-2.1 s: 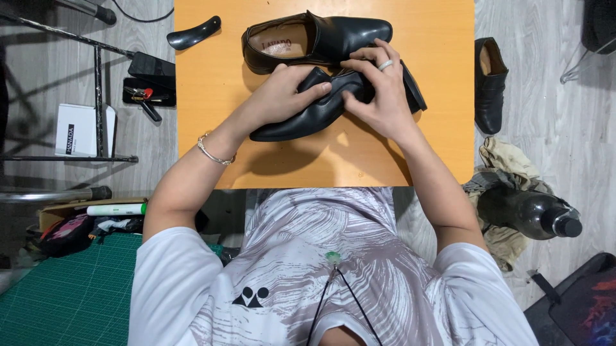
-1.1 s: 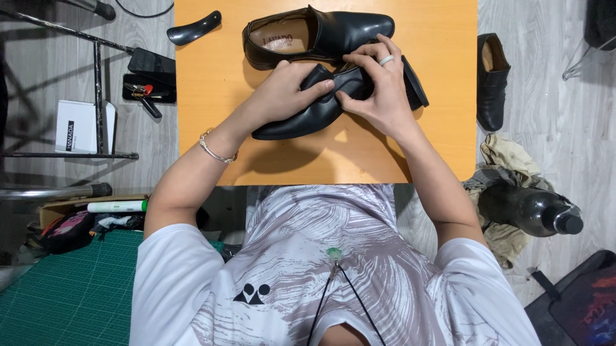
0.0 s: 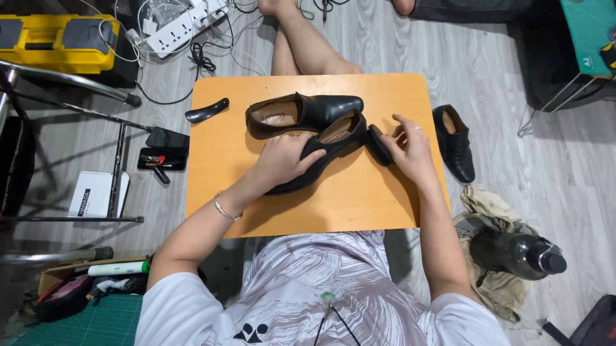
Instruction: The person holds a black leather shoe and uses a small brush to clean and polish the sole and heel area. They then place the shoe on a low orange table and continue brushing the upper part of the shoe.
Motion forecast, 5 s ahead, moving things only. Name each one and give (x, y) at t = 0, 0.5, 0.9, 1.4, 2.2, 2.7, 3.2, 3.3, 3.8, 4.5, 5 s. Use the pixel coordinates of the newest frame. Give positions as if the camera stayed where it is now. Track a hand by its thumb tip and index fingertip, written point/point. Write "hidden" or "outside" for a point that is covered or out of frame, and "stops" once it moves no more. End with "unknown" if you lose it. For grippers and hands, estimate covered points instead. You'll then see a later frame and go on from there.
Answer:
small black shoe brush: (379, 145) (381, 144) (335, 165) (329, 172) (341, 158) (361, 143) (356, 144) (329, 168) (339, 165) (359, 146) (373, 136)
left hand: (323, 151)/(308, 144) (319, 144)/(303, 150) (315, 136)/(301, 149) (314, 135)/(299, 148) (313, 135)/(299, 147) (312, 134)/(300, 147) (312, 135)/(300, 147) (312, 134)/(300, 146) (314, 137)/(300, 147) (315, 137)/(300, 149) (318, 142)/(304, 148)
right hand: (385, 139)/(393, 124) (375, 151)/(383, 124) (329, 175)/(331, 141) (328, 178)/(327, 149) (336, 166)/(340, 138) (351, 152)/(346, 131) (347, 153)/(350, 130) (330, 172)/(329, 151) (337, 169)/(337, 144) (346, 150)/(357, 121) (368, 133)/(377, 107)

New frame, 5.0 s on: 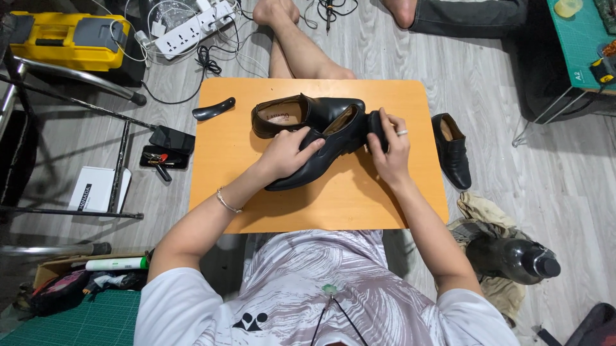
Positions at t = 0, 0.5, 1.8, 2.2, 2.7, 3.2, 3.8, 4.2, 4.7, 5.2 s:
black leather slip-on shoe: (321, 153) (322, 158) (323, 161) (330, 156) (330, 156) (331, 155) (331, 161) (331, 160) (328, 157) (326, 157)
small black shoe brush: (377, 132) (381, 132) (385, 128) (377, 135) (381, 139) (384, 140) (364, 145) (363, 144) (363, 143) (389, 138)
left hand: (323, 140)/(308, 146) (332, 174)/(320, 140) (330, 176)/(324, 138) (321, 163)/(337, 138) (325, 155)/(339, 142) (328, 156)/(343, 141) (331, 156)/(344, 143) (330, 156)/(344, 141) (326, 153)/(341, 139) (329, 168)/(327, 138)
right hand: (371, 133)/(380, 108) (385, 124)/(377, 115) (373, 128)/(386, 105) (370, 138)/(369, 118) (373, 145)/(372, 124) (377, 145)/(375, 126) (360, 148)/(358, 129) (358, 150)/(360, 130) (360, 145)/(364, 125) (380, 140)/(391, 119)

